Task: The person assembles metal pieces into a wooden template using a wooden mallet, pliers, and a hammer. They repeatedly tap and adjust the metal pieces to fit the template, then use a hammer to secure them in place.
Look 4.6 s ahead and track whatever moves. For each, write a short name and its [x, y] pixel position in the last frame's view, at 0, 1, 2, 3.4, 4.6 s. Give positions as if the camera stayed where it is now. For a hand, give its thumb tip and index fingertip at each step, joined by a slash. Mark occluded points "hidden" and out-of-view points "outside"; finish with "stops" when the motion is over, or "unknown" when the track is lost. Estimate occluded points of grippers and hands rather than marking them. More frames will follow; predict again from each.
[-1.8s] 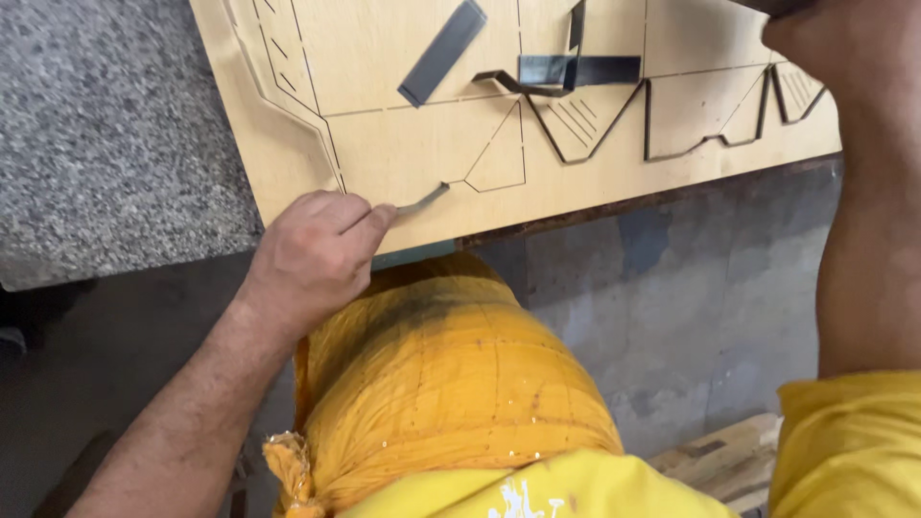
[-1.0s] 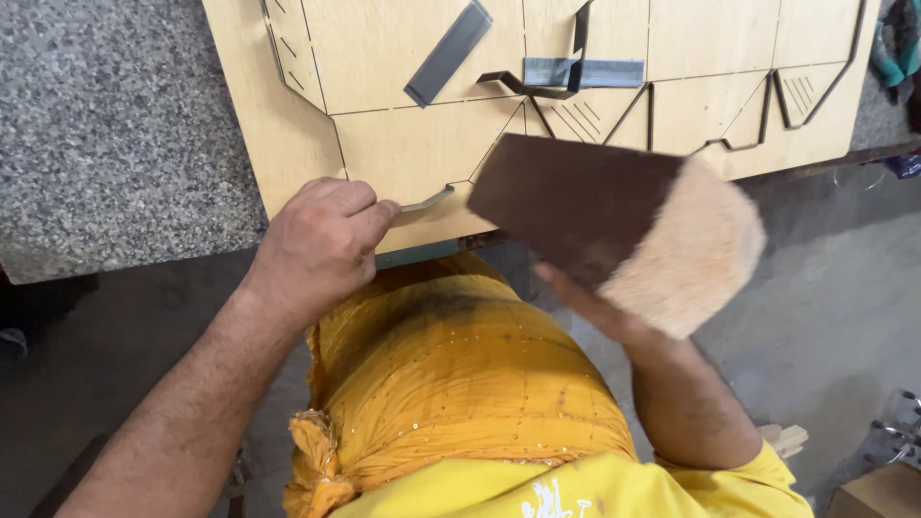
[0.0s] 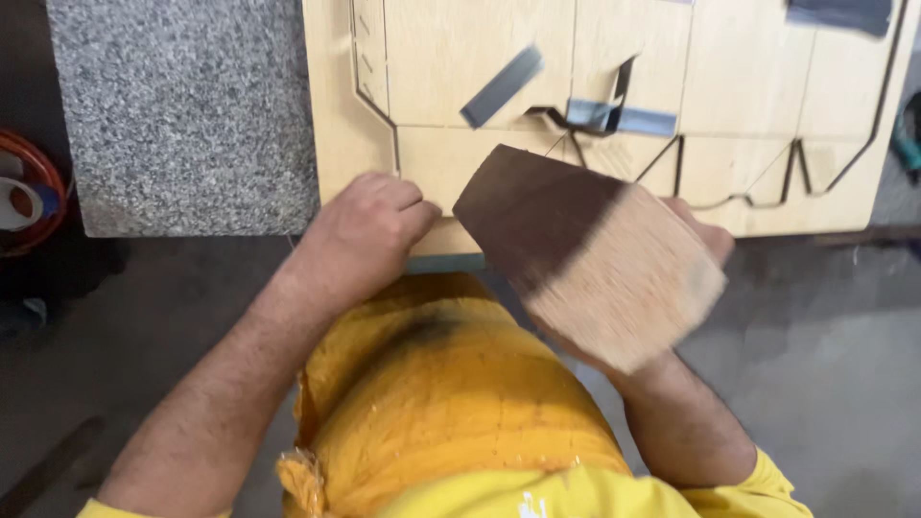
brown wooden mallet block: [590, 252] [464, 262] [459, 252] [467, 156] outside
long bent notched steel strip: [391, 129] [387, 114] [375, 100] [332, 83] [304, 78]
left hand: [415, 220]/[441, 207] [352, 51]/[346, 70] [354, 60]/[335, 62] outside outside
right hand: [511, 282]/[607, 207] [407, 280]/[509, 250] [391, 250]/[463, 218] [391, 188]/[463, 156] [329, 56]/[411, 1]

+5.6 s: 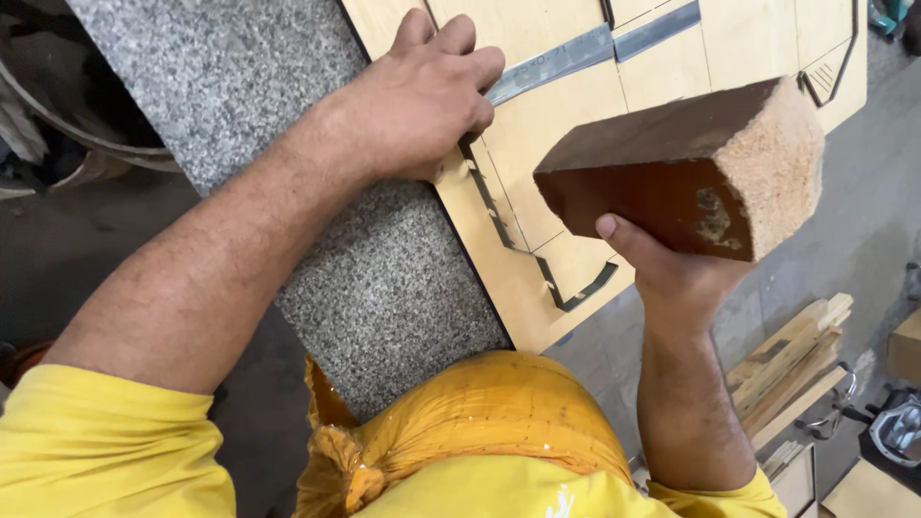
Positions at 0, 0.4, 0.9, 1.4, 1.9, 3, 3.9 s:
brown wooden mallet block: [679, 170] [637, 109] [596, 94] [587, 89] [565, 101] [680, 101] [636, 155]
left hand: [434, 166]/[465, 132] [432, 154]/[409, 73] [428, 151]/[404, 83] [427, 151]/[404, 85] [421, 152]/[395, 85] [421, 152]/[400, 87] [448, 143]/[451, 99]
right hand: [611, 214]/[671, 168] [563, 160]/[709, 112] [533, 154]/[678, 98] [532, 155]/[667, 87] [518, 155]/[659, 89] [594, 154]/[702, 110] [566, 209]/[637, 159]

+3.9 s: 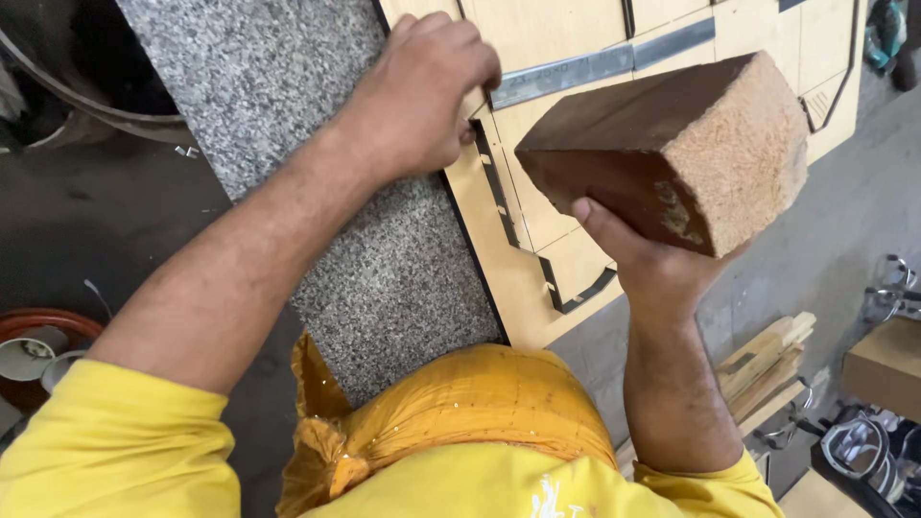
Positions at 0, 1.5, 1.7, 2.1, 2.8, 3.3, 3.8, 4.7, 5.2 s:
brown wooden mallet block: [665, 155] [646, 197] [655, 201] [670, 206] [721, 157] [753, 144] [767, 145] [749, 151] [749, 151]
long bent notched steel strip: [518, 246] [513, 248] [513, 248] [518, 243] [506, 262] [497, 285] [490, 291] [472, 281] [463, 276]
red-handled end-cutting pincers: hidden hidden hidden hidden hidden hidden hidden [909, 33] [897, 97]
left hand: [471, 128]/[480, 83] [460, 150]/[461, 113] [491, 176]/[468, 129] [520, 171]/[486, 123] [494, 196]/[477, 153] [483, 218]/[480, 196] [492, 268]/[455, 243] [400, 263]/[373, 254] [460, 249]/[448, 243]
right hand: [588, 205]/[665, 159] [586, 228]/[696, 184] [592, 232]/[681, 177] [668, 212]/[688, 169] [682, 210]/[771, 147] [763, 164]/[795, 113] [772, 184]/[828, 148] [901, 83]/outside unknown

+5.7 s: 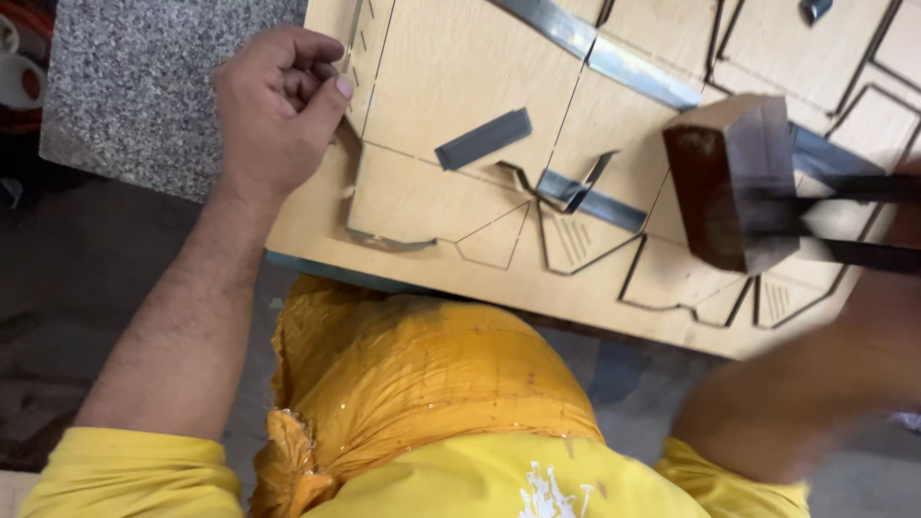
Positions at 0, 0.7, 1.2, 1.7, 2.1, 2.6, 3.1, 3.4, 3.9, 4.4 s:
long bent notched steel strip: [353, 129] [387, 129] stops
red-handled end-cutting pincers: [835, 219] [432, 249] [380, 248] [378, 233] [390, 169] [435, 216] [458, 220] [453, 215] [422, 163] [471, 181]
left hand: [337, 76]/[336, 58] [327, 196]/[355, 178] [329, 187]/[341, 184] [330, 187]/[340, 182] stops
right hand: [854, 240]/[908, 191] [413, 280]/[423, 234] [388, 265]/[420, 186] [401, 250]/[403, 187] [417, 172]/[403, 87] [460, 238]/[506, 145] [486, 255]/[483, 168] [480, 244]/[462, 224] [442, 162]/[424, 147] [517, 202]/[502, 106]

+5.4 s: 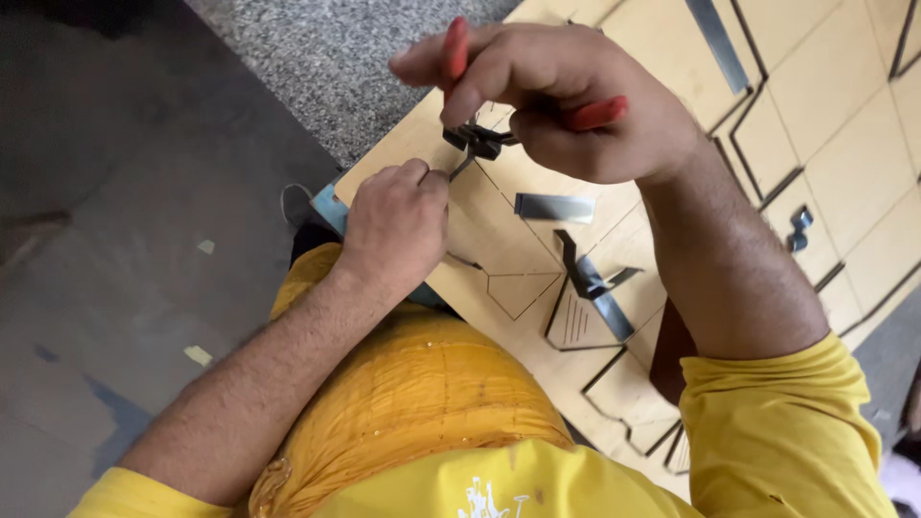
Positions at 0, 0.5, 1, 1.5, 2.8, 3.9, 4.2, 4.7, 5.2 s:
long bent notched steel strip: [460, 165] [465, 174] [467, 175] [457, 157] [456, 144] [460, 133] [463, 135] [469, 148] [471, 148]
red-handled end-cutting pincers: [497, 112] [473, 120] [426, 101] [616, 52] [492, 39] [511, 66] [559, 102] [541, 101] [491, 45]
left hand: [435, 204]/[434, 198] [444, 198]/[442, 193] [439, 208]/[447, 196] [441, 191]/[440, 193] [436, 192]/[439, 182] [445, 179]/[445, 172] [448, 184]/[448, 176] [450, 204]/[451, 194] [455, 195]/[454, 189]
right hand: [545, 123]/[466, 122] [504, 122]/[469, 136] [437, 116]/[393, 119] [682, 67]/outside [514, 24]/[505, 19] [526, 21]/[521, 18] [582, 43]/[559, 52] [573, 65]/[553, 58] [492, 23]/[494, 19]

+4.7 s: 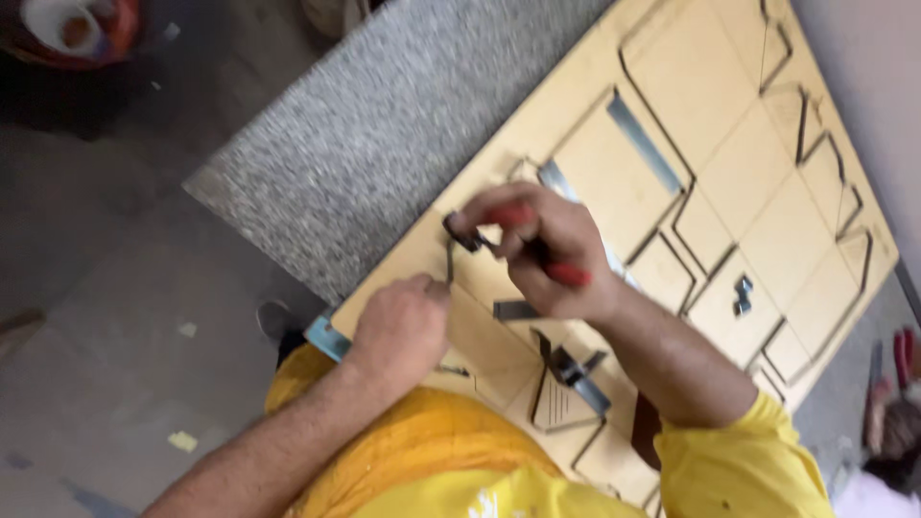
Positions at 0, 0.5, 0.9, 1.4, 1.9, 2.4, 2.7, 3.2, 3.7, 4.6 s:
long bent notched steel strip: [450, 266] [452, 269] [461, 283] [444, 259] [512, 393] outside outside outside [873, 434] [844, 425]
red-handled end-cutting pincers: [504, 242] [461, 203] [547, 229] [566, 292] [609, 309] [609, 309] hidden hidden hidden hidden
left hand: [436, 317]/[437, 309] [440, 311]/[439, 306] [443, 318]/[442, 319] [480, 229]/[458, 207] [591, 369]/[591, 354] outside outside outside [895, 494]/[897, 477] [868, 477]/[860, 461]
right hand: [521, 233]/[503, 237] [458, 202]/[457, 209] [575, 266]/[541, 230] [545, 295]/[556, 293] [630, 449]/[646, 426] outside outside outside outside outside

